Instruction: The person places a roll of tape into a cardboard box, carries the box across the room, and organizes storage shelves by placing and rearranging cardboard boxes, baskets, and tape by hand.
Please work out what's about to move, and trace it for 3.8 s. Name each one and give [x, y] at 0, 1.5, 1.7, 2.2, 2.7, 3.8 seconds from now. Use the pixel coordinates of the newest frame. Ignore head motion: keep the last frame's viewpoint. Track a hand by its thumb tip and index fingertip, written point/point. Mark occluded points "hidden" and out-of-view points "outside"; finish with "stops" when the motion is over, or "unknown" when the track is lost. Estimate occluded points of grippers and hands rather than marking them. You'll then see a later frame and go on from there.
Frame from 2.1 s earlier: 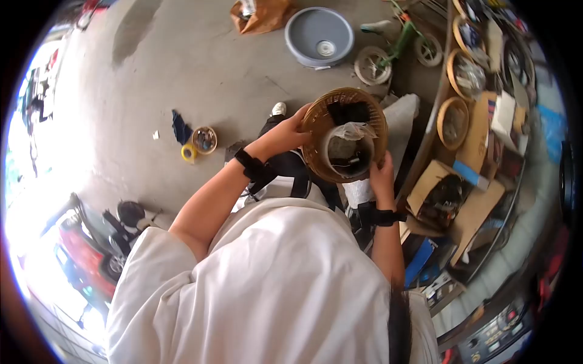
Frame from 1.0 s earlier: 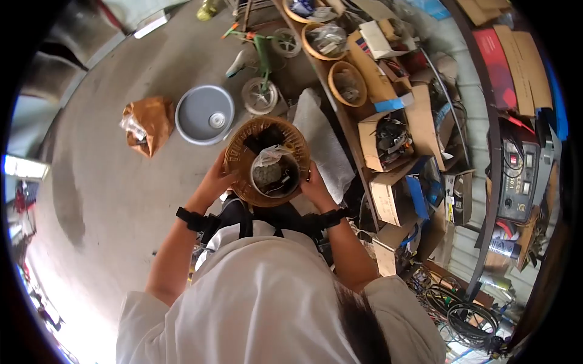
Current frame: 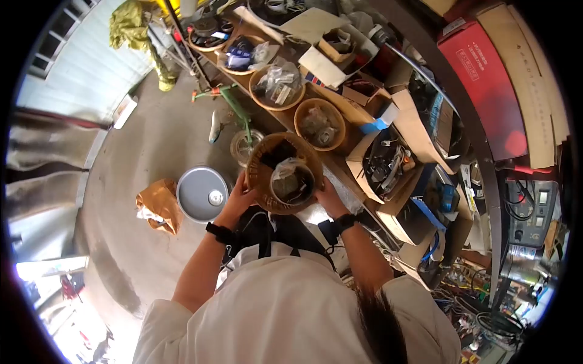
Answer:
woven basket with a round tin and plastic bag: [284, 173] [373, 187] [345, 169] [345, 133] [320, 108] [318, 113]
left hand: [257, 186]/[251, 168] [287, 148]/[282, 133] [265, 166]/[264, 155] [239, 170]/[239, 166] [236, 173]/[235, 168] [232, 173]/[231, 168]
right hand: [311, 188]/[312, 175] [361, 226]/[369, 215] [345, 210]/[350, 198] [337, 167]/[339, 159] [322, 142]/[319, 140] [322, 147]/[319, 143]

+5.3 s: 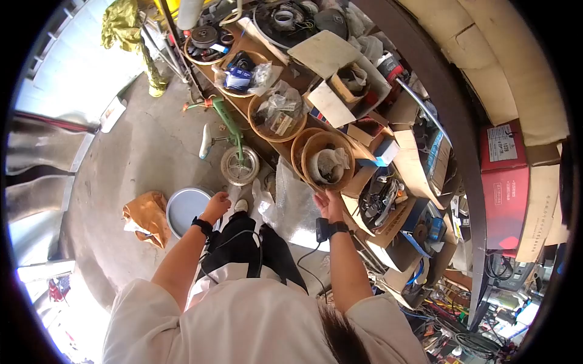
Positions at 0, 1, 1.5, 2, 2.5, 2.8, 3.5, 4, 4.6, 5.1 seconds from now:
woven basket with wires and a blue part: hidden [227, 314] [227, 314] [227, 314] [227, 314] [227, 314] [226, 313] [219, 315] [166, 321] [161, 312]
yellow tape roll: hidden [230, 327] [230, 327] [230, 327] [228, 327] [232, 326] [234, 325] [228, 326] [172, 336] [156, 337]
blue work glove: hidden [204, 327] [204, 327] [204, 327] [204, 327] [202, 326] [194, 322] [188, 319] [182, 327] [173, 338]
left hand: [229, 202]/[228, 196] [207, 315]/[206, 311] [212, 344]/[212, 340] [219, 337]/[222, 336] [232, 325]/[230, 327] [231, 321]/[232, 324] [231, 319]/[232, 320] [228, 322]/[230, 322] [175, 336]/[177, 334] [160, 339]/[159, 337]
right hand: [327, 190]/[325, 189] [227, 234]/[228, 230] [168, 298]/[171, 293] [171, 305]/[173, 302] [208, 308]/[209, 305] [214, 310]/[212, 308] [209, 321]/[209, 322] [185, 310]/[185, 311] [157, 312]/[155, 307] [165, 322]/[163, 312]

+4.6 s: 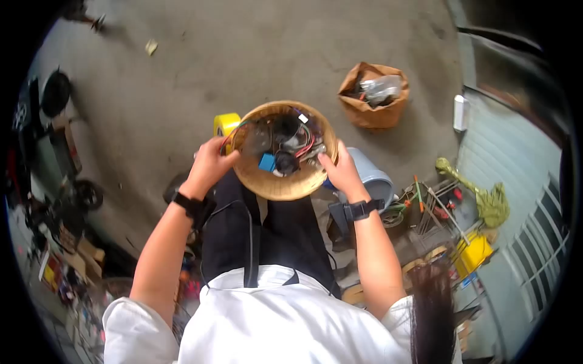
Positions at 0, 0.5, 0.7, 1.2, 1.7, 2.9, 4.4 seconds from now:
woven basket with wires and a blue part: [283, 150] [352, 244] [341, 296] [311, 324] [337, 325] [401, 288] [410, 293]
yellow tape roll: [228, 128] [281, 168] [279, 189] [337, 265] [373, 266] [400, 252] [404, 295]
blue work glove: [261, 181] [334, 303] [303, 332] [283, 327] [316, 334] [399, 281] [386, 349]
left hand: [235, 152]/[231, 143] [277, 182]/[276, 173] [274, 196]/[279, 188] [334, 266]/[340, 263] [371, 268]/[376, 265] [395, 257]/[398, 253] [396, 297]/[406, 293]
right hand: [319, 155]/[323, 141] [352, 279]/[358, 266] [326, 320]/[330, 309] [292, 330]/[292, 324] [322, 332]/[322, 326] [391, 284]/[392, 285] [380, 343]/[382, 340]

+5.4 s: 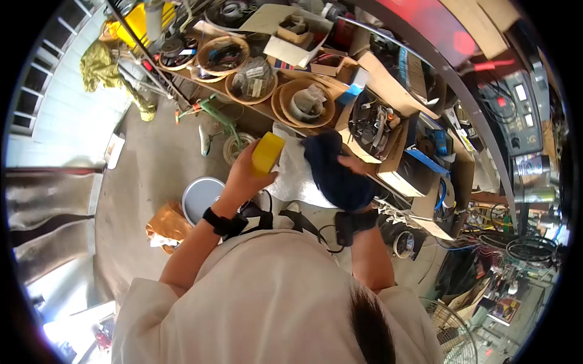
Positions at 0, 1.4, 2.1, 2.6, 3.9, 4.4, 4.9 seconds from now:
yellow tape roll: [267, 153] [368, 190] [337, 167] [280, 157] [249, 158] [258, 174] [279, 192]
blue work glove: [337, 171] [367, 136] [374, 128] hidden [298, 179] [312, 179] [299, 187]
left hand: [268, 176]/[255, 136] [348, 216]/[364, 189] [341, 219]/[318, 162] [277, 176]/[236, 127] [231, 163]/[235, 157] [243, 171]/[248, 166] [274, 201]/[276, 188]
right hand: [337, 159]/[325, 144] [382, 155]/[375, 150] [392, 153]/[376, 120] [335, 139]/[319, 117] [307, 129]/[310, 125] [328, 143]/[326, 143] [293, 170]/[294, 166]

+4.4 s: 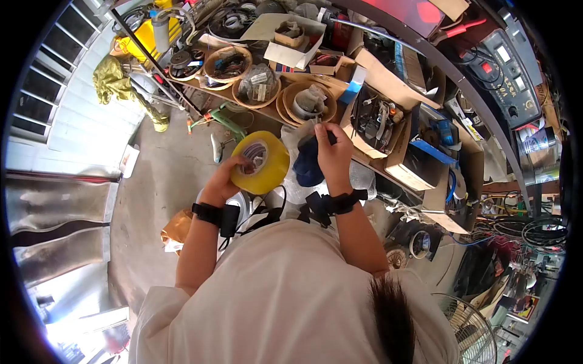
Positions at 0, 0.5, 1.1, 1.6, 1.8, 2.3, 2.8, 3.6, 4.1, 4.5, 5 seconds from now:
woven basket with a round tin and plastic bag: [310, 102] [310, 102] [310, 102] [310, 102] [310, 102] [310, 102] [310, 102] [310, 102] [310, 102] [312, 103] [325, 111]
yellow tape roll: [260, 163] [280, 179] [263, 153] [265, 152] [265, 156] [262, 167] [266, 156] [268, 163] [250, 182] [217, 177] [213, 166]
blue work glove: [309, 162] [296, 170] [313, 167] [297, 176] [294, 165] [298, 178] [301, 190] [298, 192] [316, 157] [306, 139] [322, 152]
left hand: [246, 160]/[250, 156] [275, 186]/[278, 176] [277, 165]/[264, 153] [277, 163]/[262, 152] [278, 167]/[265, 156] [281, 180]/[268, 166] [279, 177]/[272, 159] [285, 178]/[272, 160] [257, 186]/[247, 182] [221, 176]/[214, 175] [217, 164]/[211, 165]
right hand: [320, 126]/[320, 128] [289, 152]/[290, 150] [305, 139]/[307, 142] [286, 159]/[291, 153] [282, 165]/[290, 153] [284, 174]/[290, 170] [291, 163]/[284, 171] [292, 162]/[295, 168] [318, 130]/[314, 138] [317, 117]/[315, 127] [331, 133]/[328, 136]

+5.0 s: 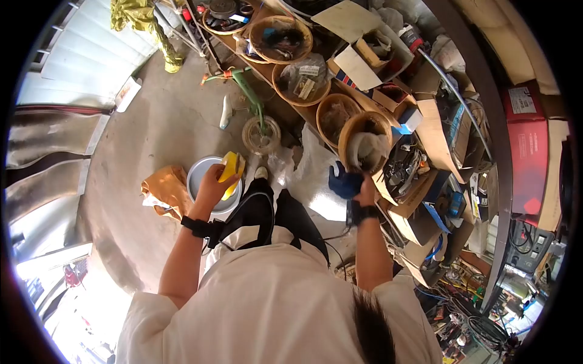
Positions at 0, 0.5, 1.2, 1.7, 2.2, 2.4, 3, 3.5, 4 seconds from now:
woven basket with a round tin and plastic bag: [366, 144] [346, 191] [362, 131] [361, 124] stops
woven basket with wires and a blue part: [281, 39] [281, 39] [281, 39] [281, 39] [283, 42] [275, 64] [270, 81] [279, 39] [280, 39]
yellow tape roll: [230, 173] [244, 178] [232, 199] [219, 197] [203, 170] [208, 167] [220, 165] [222, 169] [225, 171]
blue work glove: [344, 183] [353, 231] [342, 168] [288, 133] [280, 89] [288, 102] [291, 116] [277, 85] [305, 104]
left hand: [236, 176]/[226, 168] [250, 179]/[239, 174] [237, 197]/[225, 195] [213, 188]/[214, 193] [199, 164]/[199, 169] [205, 161]/[204, 167] [219, 160]/[217, 164] [220, 164]/[217, 168] [224, 167]/[220, 170]
right hand: [362, 170]/[357, 168] [359, 214]/[361, 209] [357, 153]/[348, 153] [290, 100]/[286, 108] [291, 60]/[288, 68] [293, 87]/[296, 88] [294, 99]/[290, 100] [280, 63]/[280, 70] [300, 76]/[319, 57]

